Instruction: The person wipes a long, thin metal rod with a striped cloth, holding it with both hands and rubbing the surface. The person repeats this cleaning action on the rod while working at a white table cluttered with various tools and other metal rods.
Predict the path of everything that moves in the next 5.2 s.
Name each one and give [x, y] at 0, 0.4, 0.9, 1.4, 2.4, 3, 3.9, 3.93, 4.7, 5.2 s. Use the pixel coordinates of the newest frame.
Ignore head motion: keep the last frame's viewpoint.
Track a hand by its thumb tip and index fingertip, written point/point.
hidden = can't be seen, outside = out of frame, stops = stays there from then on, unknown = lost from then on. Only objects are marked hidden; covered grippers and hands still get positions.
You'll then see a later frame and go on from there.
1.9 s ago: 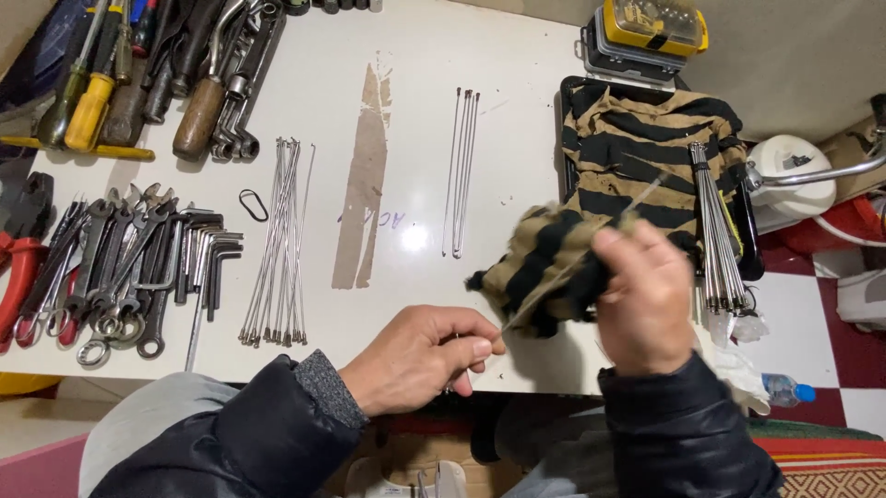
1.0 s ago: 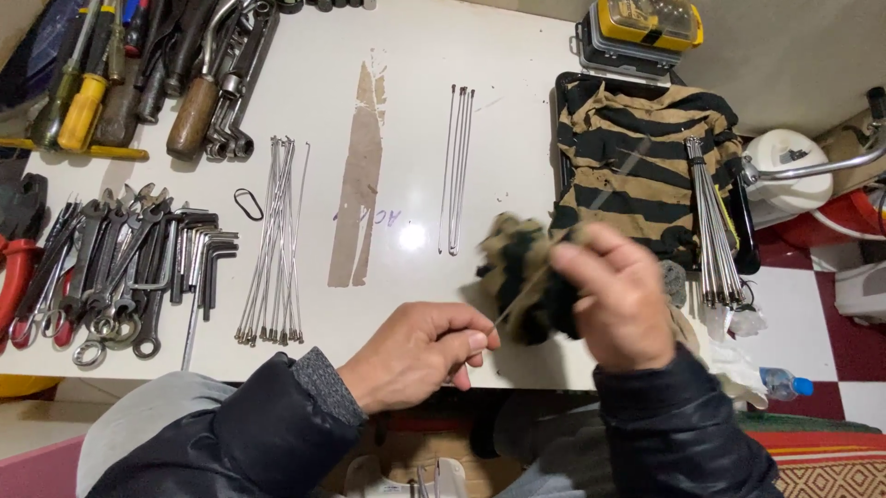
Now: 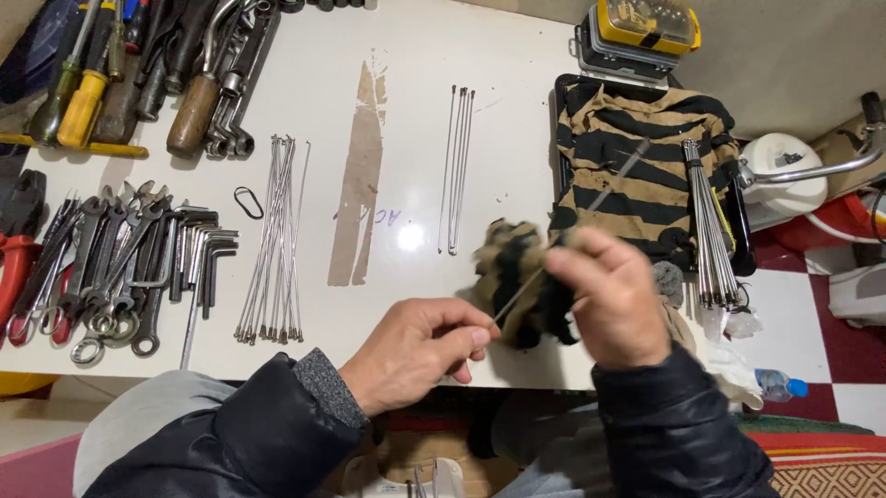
black and tan striped cloth: [523, 281] [537, 272] [509, 269] [485, 322] [522, 254] [538, 264] [514, 261] [517, 261] [485, 252] [587, 220]
long thin metal rod (spoke): [556, 250] [554, 272] [531, 262] [510, 300] [539, 184] [550, 262] [551, 247] [553, 248] [550, 253] [576, 272]
left hand: [480, 340]/[494, 342] [487, 356]/[499, 356] [487, 352]/[495, 352] [462, 282]/[468, 244] [442, 261]/[454, 272] [470, 321]/[480, 331] [483, 330]/[494, 335] [482, 333]/[495, 337] [489, 343]/[503, 340] [495, 361]/[509, 355]
right hand: [556, 261]/[557, 262] [596, 225]/[619, 247] [539, 261]/[523, 251] [509, 310]/[510, 312] [579, 239]/[558, 219] [629, 198]/[605, 211] [592, 212]/[561, 212] [600, 206]/[570, 206] [586, 210]/[571, 220] [659, 194]/[631, 187]

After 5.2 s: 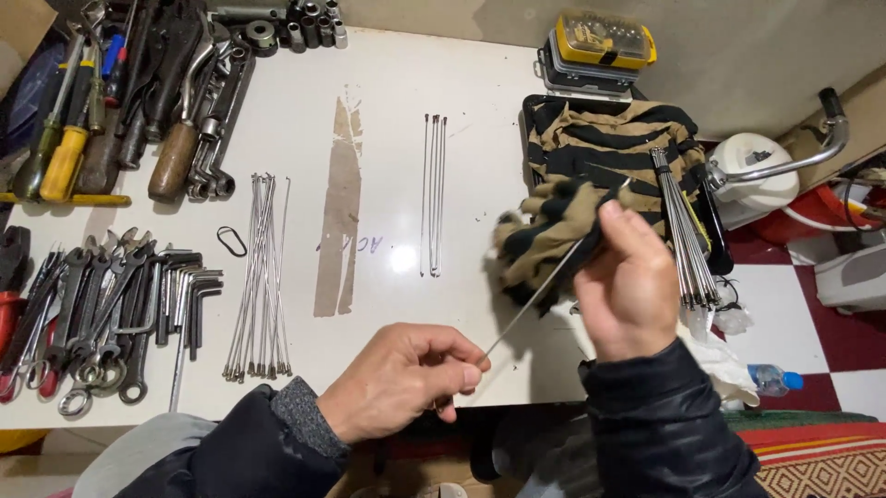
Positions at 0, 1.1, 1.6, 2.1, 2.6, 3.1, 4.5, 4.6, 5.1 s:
black and tan striped cloth: [551, 235] [459, 304] [552, 259] [502, 284] [511, 282] [526, 269] [478, 301] [503, 285] [544, 263]
long thin metal rod (spoke): [544, 286] [522, 230] [553, 290] [574, 225] [550, 262] [551, 254] [530, 240] [540, 265] [557, 268]
left hand: [473, 380]/[488, 373] [461, 334]/[466, 331] [468, 380]/[491, 363] [466, 353]/[481, 333] [472, 370]/[475, 366] [458, 354]/[470, 348] [466, 359]/[468, 359] [470, 379]/[474, 381] [464, 376]/[468, 380]
right hand: [614, 206]/[588, 202] [483, 300]/[463, 286] [636, 208]/[629, 218] [558, 259]/[544, 234] [587, 224]/[580, 221] [577, 234]/[569, 228] [517, 272]/[505, 255] [567, 236]/[558, 232] [606, 218]/[594, 211]

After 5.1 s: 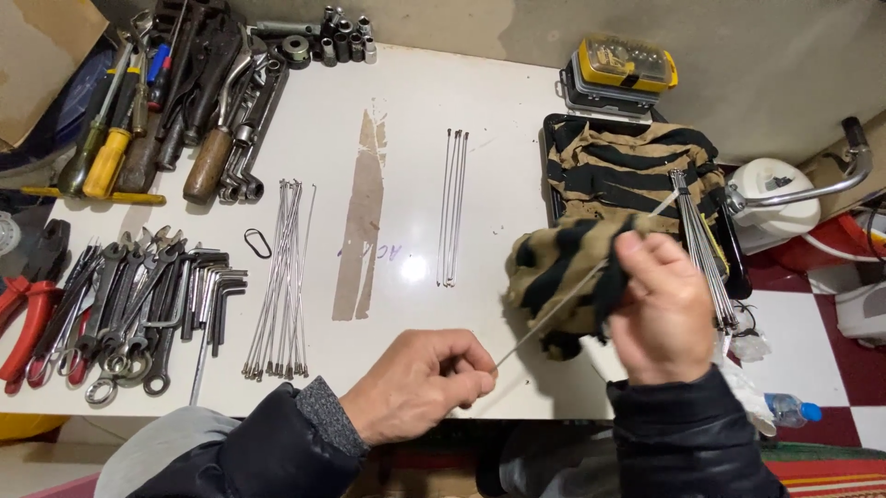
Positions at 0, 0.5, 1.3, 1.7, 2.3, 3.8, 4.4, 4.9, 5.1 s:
black and tan striped cloth: [568, 281] [504, 311] [542, 295] [511, 305] [539, 295] [516, 306] [531, 303] [547, 288] [575, 284]
long thin metal rod (spoke): [581, 286] [549, 259] [562, 283] [553, 283] [571, 279] [541, 320] [548, 293] [550, 328] [569, 320]
left hand: [484, 387]/[488, 392] [481, 371]/[487, 373] [482, 381]/[474, 379] [483, 385]/[491, 389] [482, 382]/[482, 382] [477, 414]/[493, 422] [477, 392]/[466, 391] [480, 414]/[492, 423] [484, 410]/[493, 418]
right hand: [631, 240]/[619, 233] [546, 275]/[535, 267] [595, 258]/[608, 272] [575, 264]/[570, 270] [597, 265]/[587, 262] [581, 264]/[572, 260] [575, 271]/[573, 270] [627, 242]/[631, 257] [657, 235]/[654, 240]

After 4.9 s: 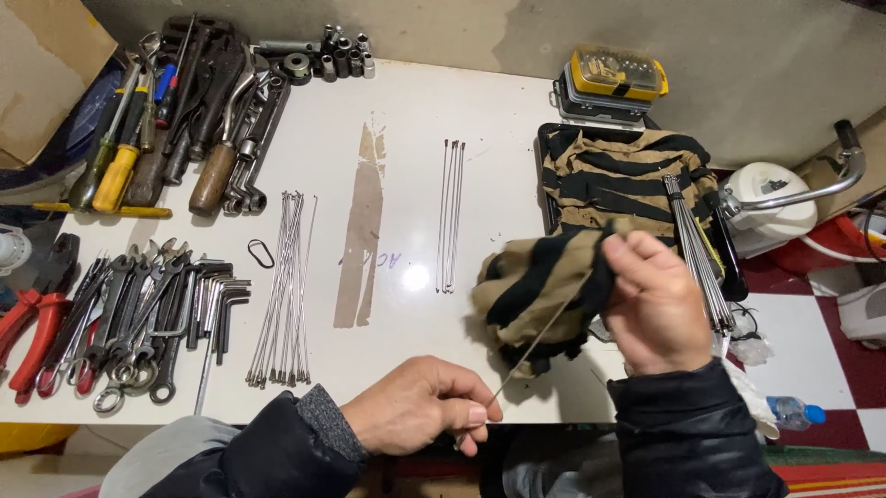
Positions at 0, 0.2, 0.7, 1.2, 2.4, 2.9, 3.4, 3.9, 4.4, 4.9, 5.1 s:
black and tan striped cloth: [540, 290] [568, 287] [492, 317] [565, 278] [554, 282] [472, 291] [584, 241] [582, 253] [595, 276] [581, 269] [627, 248]
long thin metal rod (spoke): [544, 329] [562, 321] [530, 271] [558, 313] [555, 278] [548, 245] [571, 281] [592, 260] [593, 258] [583, 295] [591, 294]
left hand: [477, 416]/[489, 425] [481, 412]/[490, 420] [476, 375]/[466, 373] [477, 392]/[489, 403] [490, 377]/[492, 375] [478, 333]/[497, 334] [498, 363]/[512, 368] [514, 318]/[527, 331] [504, 339]/[516, 350] [505, 362]/[516, 371] [511, 361]/[520, 368]
right hand: [616, 244]/[620, 258] [645, 236]/[643, 241] [503, 324]/[505, 324] [644, 237]/[630, 234] [600, 248]/[572, 237] [520, 290]/[489, 280] [671, 189]/[655, 190] [697, 196]/[674, 202] [639, 241]/[606, 234] [683, 216]/[669, 202] [699, 214]/[688, 204]

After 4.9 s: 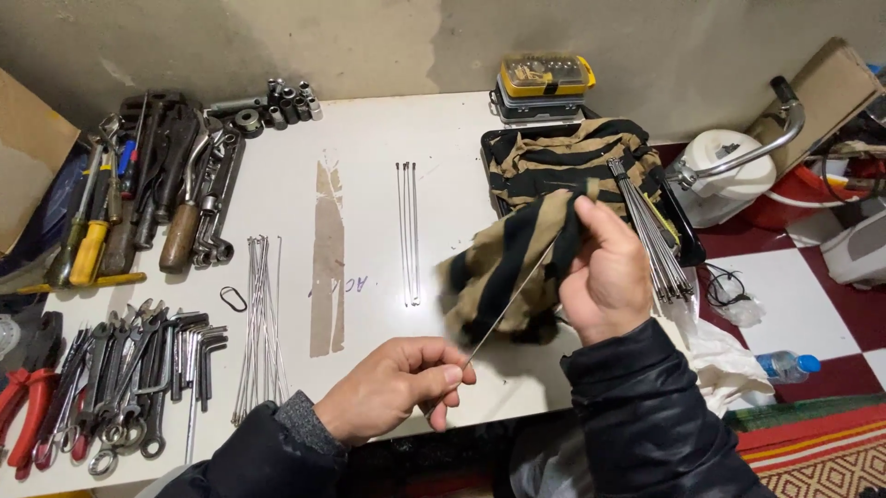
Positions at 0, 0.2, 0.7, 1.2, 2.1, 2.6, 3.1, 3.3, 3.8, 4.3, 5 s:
black and tan striped cloth: [509, 273] [546, 245] [521, 262] [500, 279] [514, 285] [490, 296] [512, 282] [507, 286] [517, 282] [514, 280] [472, 294]
long thin metal rod (spoke): [514, 297] [520, 295] [525, 301] [504, 304] [487, 302] [504, 316] [513, 313] [501, 315] [517, 320] [489, 327] [495, 288]
left hand: [455, 376]/[468, 382] [459, 373]/[471, 378] [461, 376]/[475, 385] [462, 376]/[467, 383] [468, 383]/[470, 384] [469, 397]/[481, 399] [464, 402]/[463, 403] [466, 393]/[455, 393] [465, 402]/[474, 412] [466, 404]/[468, 406] [461, 381]/[475, 382]
right hand: [587, 206]/[572, 196] [600, 202]/[588, 195] [614, 207]/[592, 192] [565, 227]/[551, 228] [563, 225]/[538, 234] [548, 233]/[533, 238] [582, 230]/[579, 228] [568, 235]/[561, 232] [596, 226]/[584, 219] [566, 235]/[564, 218] [511, 264]/[520, 246]

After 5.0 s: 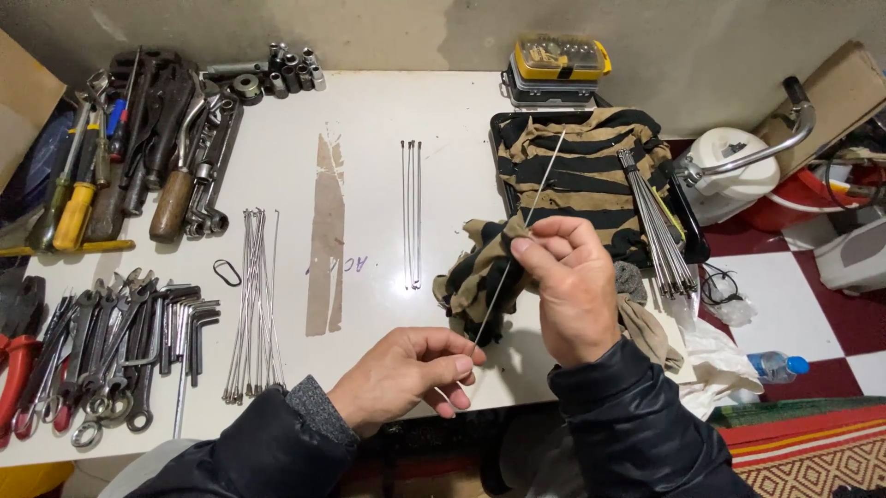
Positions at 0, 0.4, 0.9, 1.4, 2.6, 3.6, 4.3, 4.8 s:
black and tan striped cloth: [483, 277] [458, 283] [504, 265] [503, 273] [460, 309] [568, 246] [462, 323] [565, 247]
long thin metal rod (spoke): [507, 271] [484, 223] [539, 268] [541, 236] [522, 199] [564, 269] [521, 194] [572, 272]
left hand: [467, 364]/[480, 365] [450, 326]/[471, 321] [469, 369]/[484, 371] [460, 347]/[464, 343] [447, 326]/[455, 317] [465, 369]/[477, 365] [459, 334]/[460, 325] [474, 380]/[486, 385]
right hand: [525, 247]/[534, 230] [481, 277]/[458, 269] [584, 218]/[570, 220] [540, 246]/[528, 245] [478, 295]/[473, 295] [644, 203]/[627, 189] [481, 304]/[471, 300] [647, 207]/[634, 195]

